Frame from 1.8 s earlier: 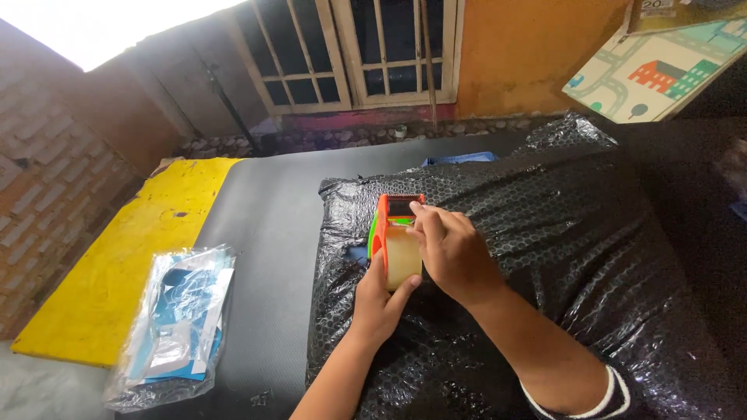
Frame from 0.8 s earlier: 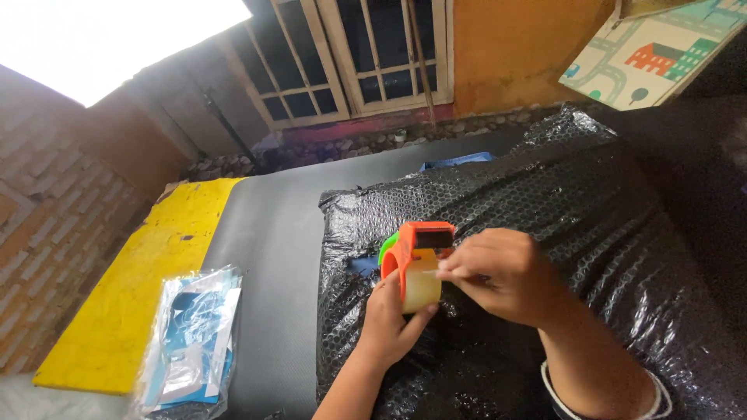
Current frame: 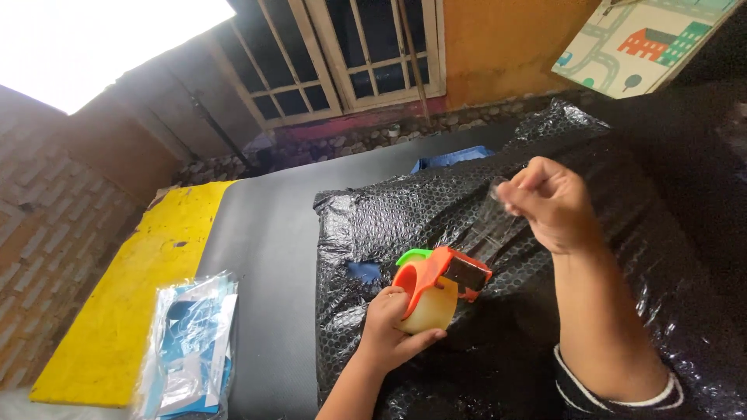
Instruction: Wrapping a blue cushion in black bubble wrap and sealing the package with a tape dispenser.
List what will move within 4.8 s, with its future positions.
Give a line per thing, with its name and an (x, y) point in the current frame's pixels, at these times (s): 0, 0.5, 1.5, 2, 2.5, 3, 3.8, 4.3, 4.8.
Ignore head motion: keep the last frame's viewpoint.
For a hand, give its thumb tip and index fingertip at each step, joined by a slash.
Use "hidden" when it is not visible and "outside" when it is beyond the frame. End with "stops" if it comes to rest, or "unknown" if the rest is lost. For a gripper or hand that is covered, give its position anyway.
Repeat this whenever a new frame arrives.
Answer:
orange and green tape dispenser: (434, 288) (423, 282) (165, 325) (198, 371) stops
cushion in black bubble wrap: (519, 286) (519, 286) (519, 286) (519, 286) (519, 286) (511, 274) (509, 280) (504, 285) (507, 291)
strip of clear tape: (490, 228) (454, 233) (419, 219) (381, 223) (376, 206) (347, 214) (345, 213) (333, 223) (332, 255)
left hand: (443, 333)/(414, 320) (431, 324)/(400, 318) (206, 349)/(171, 364) (244, 345)/(219, 335) (356, 305)/(359, 267) (354, 274)/(357, 252) (351, 282)/(349, 254) stops
right hand: (504, 191)/(528, 195) (447, 210)/(472, 211) (430, 237)/(431, 234) (404, 283)/(385, 216) (392, 269)/(388, 213) (359, 272)/(350, 220) (366, 274)/(352, 219) (360, 278)/(340, 224) (339, 250)/(349, 241)

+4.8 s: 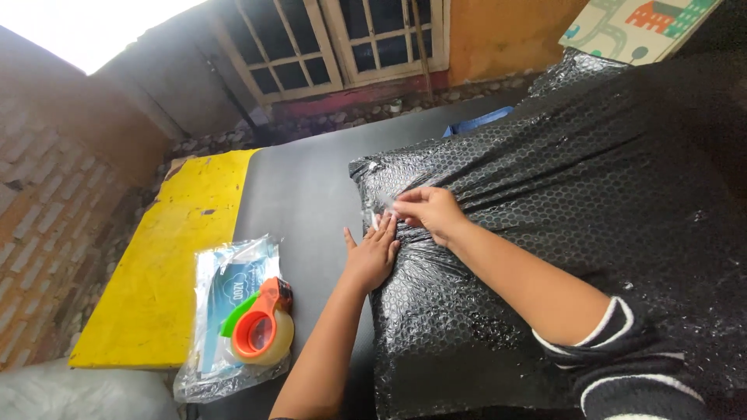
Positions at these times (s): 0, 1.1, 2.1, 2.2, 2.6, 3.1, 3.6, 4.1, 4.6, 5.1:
strip of clear tape: (384, 212) (401, 231) (398, 225) (398, 226) (395, 231) (393, 244) (396, 242) (433, 223) stops
left hand: (398, 242)/(395, 218) (395, 244)/(395, 218) (396, 244)/(398, 220) (396, 245)/(397, 222) (398, 250)/(391, 224) (394, 258)/(385, 253) (376, 264)/(386, 257) (380, 265)/(379, 235) (430, 322)/(396, 262) (409, 362)/(413, 321)
right hand: (393, 207)/(399, 198) (409, 231)/(407, 231) (412, 233)/(393, 209) (416, 235)/(394, 210) (420, 244)/(395, 220) (409, 245)/(387, 228) (412, 249)/(388, 222) (426, 217)/(411, 174) (457, 279)/(448, 241) (634, 344)/(630, 334)

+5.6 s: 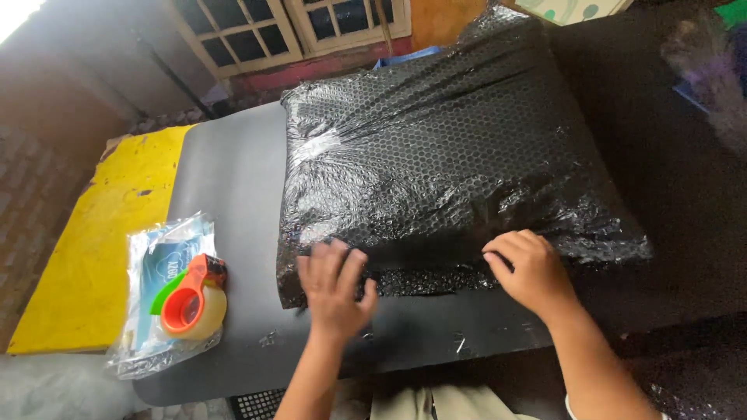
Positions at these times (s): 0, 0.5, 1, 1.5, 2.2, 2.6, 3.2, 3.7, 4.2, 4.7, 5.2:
orange and green tape dispenser: (193, 301) (193, 301) (193, 301) (185, 292) (415, 288) (426, 287) (433, 284) (433, 284) (429, 286) (435, 297) (434, 302)
strip of clear tape: hidden hidden hidden hidden hidden hidden hidden hidden hidden (477, 275) (474, 253)
left hand: (369, 281)/(362, 249) (406, 284)/(404, 283) (222, 301)/(145, 295) (211, 301)/(146, 286) (417, 328)/(391, 270) (432, 331)/(407, 269) (436, 332)/(416, 318) (437, 333)/(419, 320) (427, 328)/(415, 316) (435, 351)/(408, 326) (428, 346)/(403, 328)
right hand: (487, 255)/(485, 248) (449, 262)/(455, 256) (454, 265)/(461, 275) (454, 263)/(461, 273) (452, 291)/(440, 256) (447, 270)/(452, 248) (457, 260)/(465, 255) (458, 262)/(463, 260) (448, 282)/(467, 280) (485, 267)/(503, 273) (459, 238)/(489, 234)

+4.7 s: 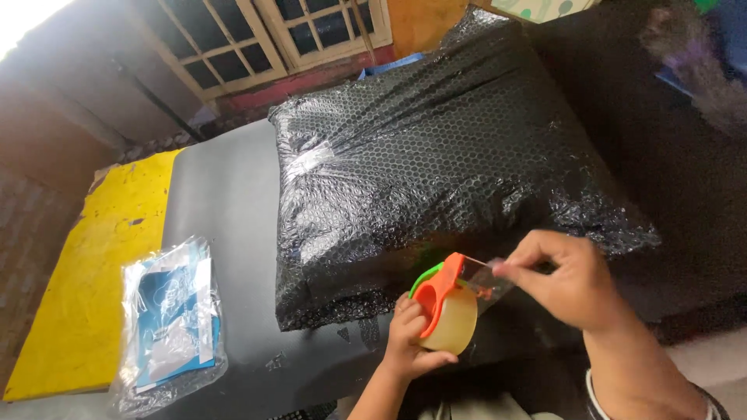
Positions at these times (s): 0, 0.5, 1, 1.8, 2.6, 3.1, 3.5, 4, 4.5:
orange and green tape dispenser: (447, 303) (447, 309) (447, 308) outside outside outside outside outside outside
strip of clear tape: (490, 278) (482, 254) (485, 267) (391, 343) outside outside stops
left hand: (454, 360)/(422, 335) (445, 356)/(416, 339) (440, 353)/(418, 336) outside outside outside outside outside outside
right hand: (498, 269)/(518, 274) (465, 241)/(496, 234) (474, 259)/(502, 266) (404, 326)/(405, 316) (241, 406)/(244, 402) (213, 400)/(226, 380) outside/(205, 402) outside outside

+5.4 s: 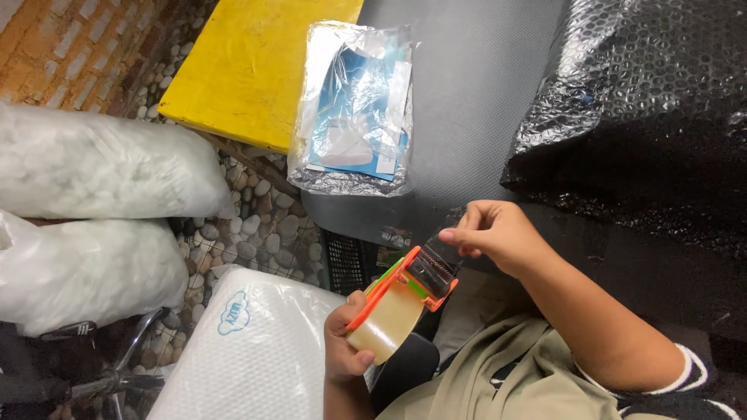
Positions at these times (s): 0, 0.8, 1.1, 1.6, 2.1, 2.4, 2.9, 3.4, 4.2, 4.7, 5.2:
orange and green tape dispenser: (397, 306) (392, 315) (398, 321) (387, 317) (323, 317) (350, 297) (369, 279) (392, 284) (391, 292) (424, 316) (428, 315)
strip of clear tape: (447, 237) (449, 271) (451, 269) (440, 274) (429, 281) (428, 258) (434, 259) stops
left hand: (368, 354)/(366, 330) (361, 357)/(364, 338) (365, 373)/(367, 342) (362, 362)/(351, 339) (331, 347)/(313, 326) (338, 334)/(315, 315) (351, 339)/(348, 316) (408, 344)/(383, 327) (389, 348)/(381, 321) (403, 374)/(401, 338) (403, 374)/(393, 341)
right hand: (442, 235)/(479, 238) (441, 265)/(474, 279) (455, 256)/(491, 268) (431, 270)/(461, 286) (443, 265)/(451, 265) (433, 252)/(445, 253) (433, 237)/(442, 219) (416, 255)/(425, 251) (421, 267)/(426, 270) (444, 280)/(471, 286) (498, 249)/(523, 254)

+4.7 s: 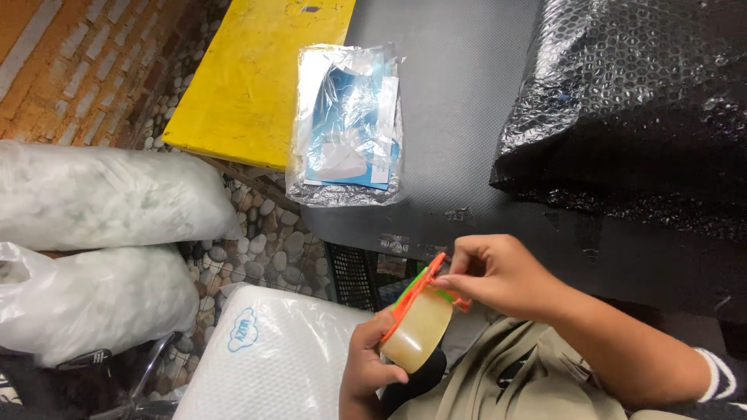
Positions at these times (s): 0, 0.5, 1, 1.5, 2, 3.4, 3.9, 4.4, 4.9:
orange and green tape dispenser: (421, 317) (426, 316) (439, 322) (444, 319) (437, 320) (396, 321) (376, 313) (363, 308) (407, 309)
strip of clear tape: hidden (489, 266) (503, 274) (480, 288) hidden (455, 294) (468, 283) (456, 261) hidden
left hand: (403, 374)/(402, 341) (404, 375)/(395, 345) (421, 371)/(401, 350) (423, 361)/(437, 329) (427, 354)/(436, 332) (367, 365)/(373, 349) unknown
right hand: (437, 280)/(463, 284) (489, 247)/(513, 250) (511, 258)/(539, 263) (472, 292)/(514, 303) (456, 321)/(491, 324) (449, 278)/(478, 286) (474, 276)/(479, 267) (460, 264)/(462, 236) (432, 293)/(442, 263)

